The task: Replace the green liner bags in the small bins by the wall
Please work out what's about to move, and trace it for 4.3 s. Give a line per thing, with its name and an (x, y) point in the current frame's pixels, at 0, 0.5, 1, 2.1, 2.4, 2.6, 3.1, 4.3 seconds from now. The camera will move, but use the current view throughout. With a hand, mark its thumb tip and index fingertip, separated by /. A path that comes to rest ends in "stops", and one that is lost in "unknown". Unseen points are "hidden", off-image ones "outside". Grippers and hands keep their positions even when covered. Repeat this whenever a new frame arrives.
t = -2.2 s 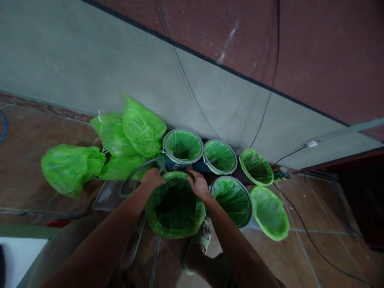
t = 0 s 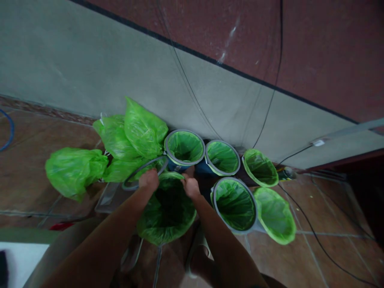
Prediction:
blue bin with green liner: (167, 208) (171, 201) (174, 202) (177, 203) stops
gray bin rim ring: (145, 172) (142, 174) (146, 172) (149, 163) (148, 173) (147, 176) (146, 177) (141, 149)
left hand: (154, 179)/(155, 175) (160, 182)/(155, 177) (165, 170)/(161, 174) (158, 169)/(154, 171) (164, 173)/(161, 176) (165, 180)/(161, 180) (162, 189)/(158, 185) (149, 153)/(141, 148)
right hand: (182, 180)/(181, 176) (194, 185)/(195, 184) (190, 174)/(189, 170) (200, 188)/(203, 187) (194, 175)/(194, 171) (187, 173)/(185, 173) (189, 181)/(189, 176) (190, 174)/(189, 168)

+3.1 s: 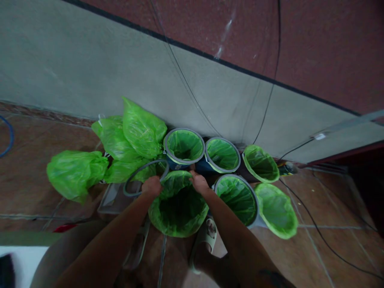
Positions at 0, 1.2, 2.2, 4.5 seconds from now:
gray bin rim ring: (146, 178) (140, 149) (182, 192) (178, 200)
left hand: (163, 189)/(159, 185) (149, 153)/(140, 148) (159, 172)/(160, 173) (156, 186)/(154, 186)
right hand: (190, 180)/(189, 175) (190, 173)/(189, 167) (211, 193)/(210, 195) (207, 196)/(206, 193)

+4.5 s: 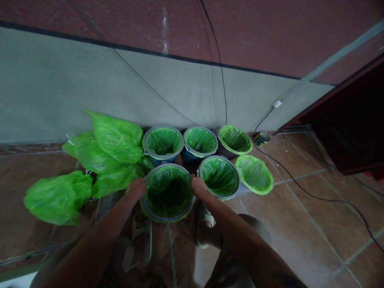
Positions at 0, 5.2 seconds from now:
blue bin with green liner: (168, 194) (186, 208)
gray bin rim ring: (168, 193) (187, 207)
left hand: (143, 187)/(142, 187) (177, 183)/(180, 182)

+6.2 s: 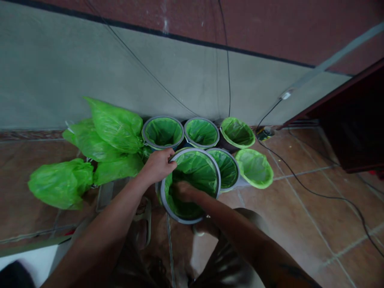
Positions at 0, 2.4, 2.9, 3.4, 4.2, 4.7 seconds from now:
blue bin with green liner: (190, 186) (189, 186) (186, 183) (182, 182) (181, 190) (176, 191)
gray bin rim ring: (190, 186) (190, 185) (187, 182) (183, 182) (182, 189) (176, 190)
right hand: (177, 190)/(174, 187) (179, 190)/(177, 186) (185, 189)/(184, 189) (187, 176)/(186, 174) (182, 175)/(181, 172) (182, 168)/(183, 154)

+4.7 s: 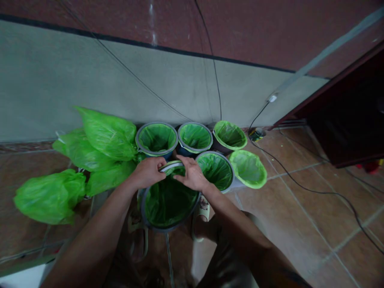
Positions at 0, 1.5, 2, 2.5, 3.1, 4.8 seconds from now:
blue bin with green liner: (170, 197) (165, 192) (165, 190) (166, 191) (158, 209) (156, 214)
gray bin rim ring: (170, 196) (165, 191) (164, 189) (166, 191) (158, 209) (156, 215)
left hand: (163, 174)/(165, 172) (146, 177)/(144, 175) unknown
right hand: (176, 173)/(177, 159) (190, 188)/(189, 188) (190, 185)/(190, 179) (187, 183)/(191, 174) (170, 199)/(171, 185) (170, 187)/(173, 190)

